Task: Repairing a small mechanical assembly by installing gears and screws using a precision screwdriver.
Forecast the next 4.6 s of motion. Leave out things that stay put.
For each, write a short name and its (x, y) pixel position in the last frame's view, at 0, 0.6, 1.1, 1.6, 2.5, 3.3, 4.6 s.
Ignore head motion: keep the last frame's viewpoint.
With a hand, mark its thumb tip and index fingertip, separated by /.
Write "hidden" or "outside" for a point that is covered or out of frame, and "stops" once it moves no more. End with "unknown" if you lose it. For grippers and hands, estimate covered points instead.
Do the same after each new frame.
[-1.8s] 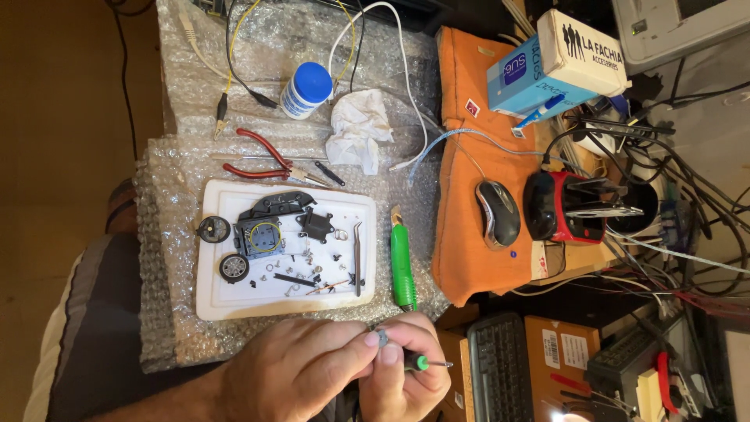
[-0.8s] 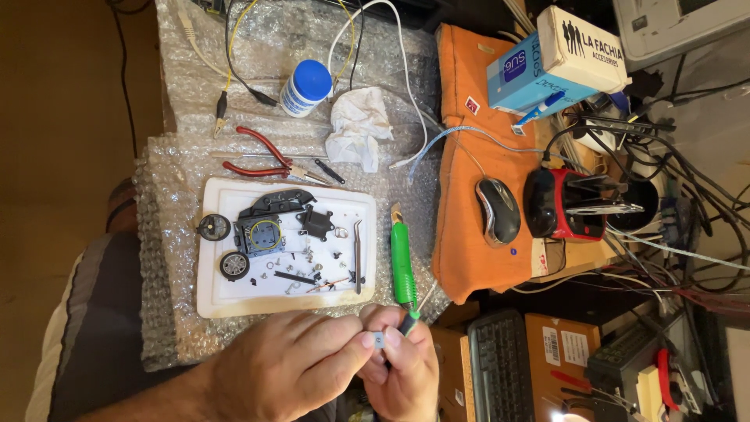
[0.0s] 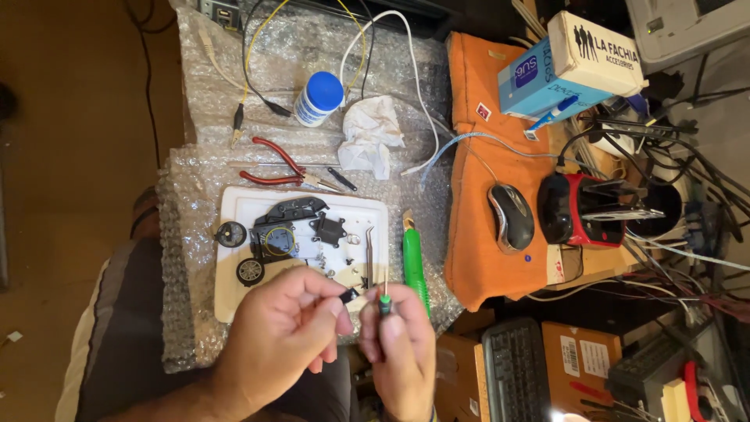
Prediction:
green and black precision screwdriver: (386, 305) (374, 328) (374, 329) (375, 334) (379, 337) (373, 345) (366, 335)
small flat gray plate: (348, 295) (332, 289) (335, 292) (338, 296) (342, 301) stops
left hand: (335, 309)/(340, 305) (324, 299)/(319, 298) (325, 302)/(320, 301) (328, 305)/(324, 302) (333, 312)/(329, 307) stops
right hand: (389, 316)/(366, 299) (373, 336)/(385, 326) (372, 339)/(382, 328) (379, 348)/(383, 327) (384, 349)/(388, 328) (367, 358)/(377, 357) (376, 336)/(360, 339)

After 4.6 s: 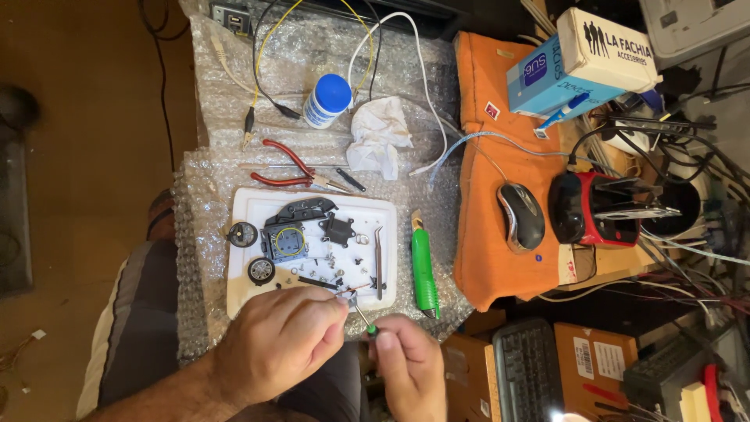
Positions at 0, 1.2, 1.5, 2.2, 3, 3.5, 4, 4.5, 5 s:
green and black precision screwdriver: (373, 333) (390, 278) (381, 286) (388, 295) (370, 319) (368, 315) (368, 311) (370, 306) (376, 327)
small flat gray plate: (350, 300) (367, 290) (357, 298) (361, 297) (341, 282) (346, 287) (346, 285) (345, 283) hidden
left hand: (339, 311)/(340, 308) (349, 300)/(362, 292) (356, 318)/(362, 305) (348, 301)/(360, 281) (326, 282)/(331, 276) (332, 285)/(340, 278) (333, 279)/(341, 280) (324, 277)/(338, 270) (334, 351)/(340, 320)
right hand: (383, 333)/(367, 337) (380, 287)/(367, 287) (364, 300)/(363, 310) (364, 306)/(365, 303) (364, 328)/(367, 307) (371, 325)/(358, 310) (377, 319)/(369, 307) (365, 317)/(375, 295) (351, 326)/(356, 338)

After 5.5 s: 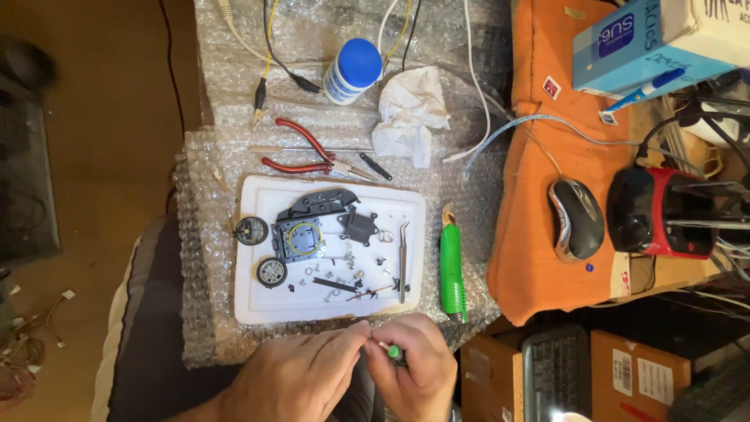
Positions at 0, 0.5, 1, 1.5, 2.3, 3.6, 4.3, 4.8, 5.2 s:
green and black precision screwdriver: (394, 352) (357, 360) (389, 294) (384, 267) (402, 301) (405, 302) (415, 316) (412, 322) (405, 330)
small flat gray plate: hidden hidden (329, 345) (280, 316) (281, 328) (353, 314) (366, 320) (364, 326) (358, 338)
left hand: (352, 355)/(363, 323) (323, 355)/(343, 330) (302, 351)/(310, 351) (271, 329)/(276, 312) (273, 330)/(279, 328) (358, 341)/(367, 321) (362, 366)/(394, 331) (361, 370)/(388, 344) (340, 393)/(358, 370)
right hand: (367, 339)/(376, 333) (353, 353)/(352, 332) (379, 291)/(379, 281) (373, 267)/(376, 246) (379, 295)/(383, 281) (382, 329)/(368, 322) (385, 339)/(373, 324) (382, 343)/(372, 329) (369, 353)/(369, 347)

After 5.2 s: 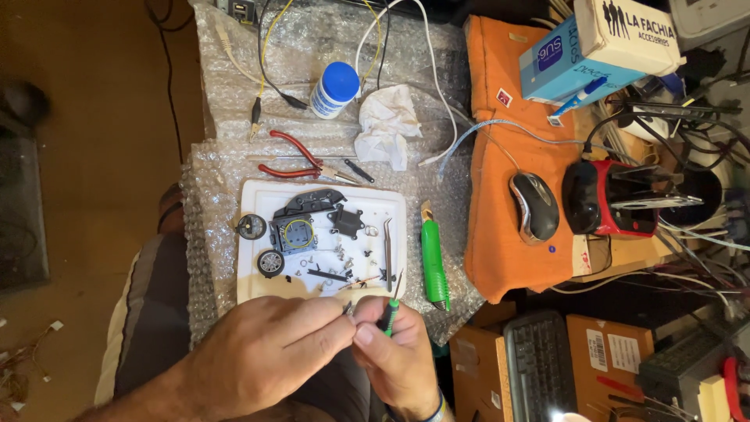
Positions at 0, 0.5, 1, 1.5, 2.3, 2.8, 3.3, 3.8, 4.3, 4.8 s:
green and black precision screwdriver: (391, 309) (399, 348) (383, 375) (363, 390) (425, 328) (440, 322) (437, 333) (387, 366) (380, 382) (400, 358)
small flat gray plate: (349, 308) (350, 313) (344, 322) (307, 359) hidden hidden (320, 263) stops
tiny metal gear piece: hidden (357, 338) (347, 346) (366, 336) (391, 323) (408, 328) (399, 334) (352, 343) (347, 355) (328, 347)
left hand: (335, 346)/(350, 331) (348, 341)/(353, 338) (342, 342)/(344, 347) (326, 365)/(326, 367) (303, 301)/(320, 281) (305, 300)/(323, 278) (310, 292)/(334, 267) (349, 351)/(350, 348) (346, 357)/(344, 359) (325, 348)/(328, 351)
right hand: (360, 330)/(360, 328) (362, 341)/(363, 342) (352, 351)/(354, 342) (332, 372)/(332, 360) (393, 326)/(395, 322) (410, 333)/(407, 324) (399, 335)/(404, 330) (357, 350)/(357, 343) (348, 360)/(349, 348) (370, 352)/(375, 333)

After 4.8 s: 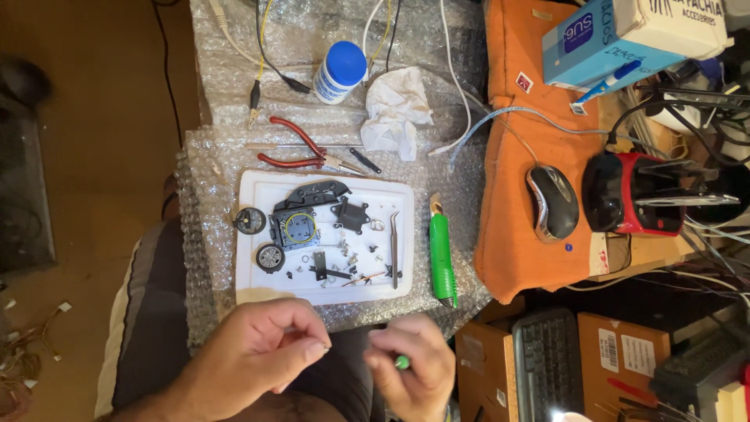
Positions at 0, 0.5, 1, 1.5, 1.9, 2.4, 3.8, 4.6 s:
green and black precision screwdriver: (402, 362) (437, 327) (429, 329) (358, 382) (364, 386) (364, 387) (379, 338) (391, 345)
tiny metal gear piece: (327, 347) (291, 333) (285, 330) (329, 348) (336, 352) (335, 353) (318, 328) (313, 333)
left hand: (323, 347)/(327, 351) (287, 333)/(292, 334) (279, 328)/(281, 337) (326, 347)/(322, 356) (331, 352)/(330, 359) (332, 355)/(327, 361) (311, 330)/(317, 326) (307, 335)/(312, 333)
right hand: (370, 355)/(376, 335) (414, 320)/(414, 308) (401, 320)/(402, 309) (326, 354)/(332, 343) (335, 358)/(339, 344) (332, 358)/(339, 347) (376, 348)/(387, 317) (381, 352)/(387, 326)

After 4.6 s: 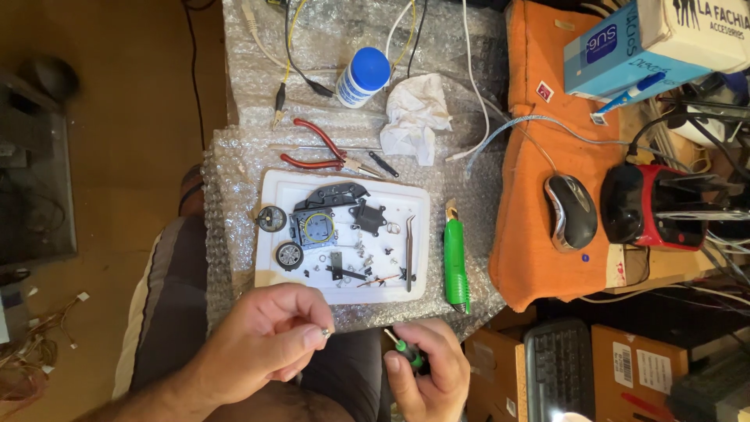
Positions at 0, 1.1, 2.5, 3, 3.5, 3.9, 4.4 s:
green and black precision screwdriver: (403, 348) (438, 349) (437, 311) (462, 308) (470, 317) (472, 326) (424, 317)
tiny metal gear piece: (326, 333) (309, 336) (300, 335) stops
left hand: (320, 335)/(325, 332) (305, 337)/(304, 337) (300, 335)/(297, 334) (300, 333)/(295, 333) stops
right hand: (393, 355)/(399, 329) (415, 345)/(422, 341) (411, 298)/(416, 294) (435, 292)/(439, 287) (445, 302)/(448, 297) (445, 308)/(449, 302) (397, 304)/(400, 293)

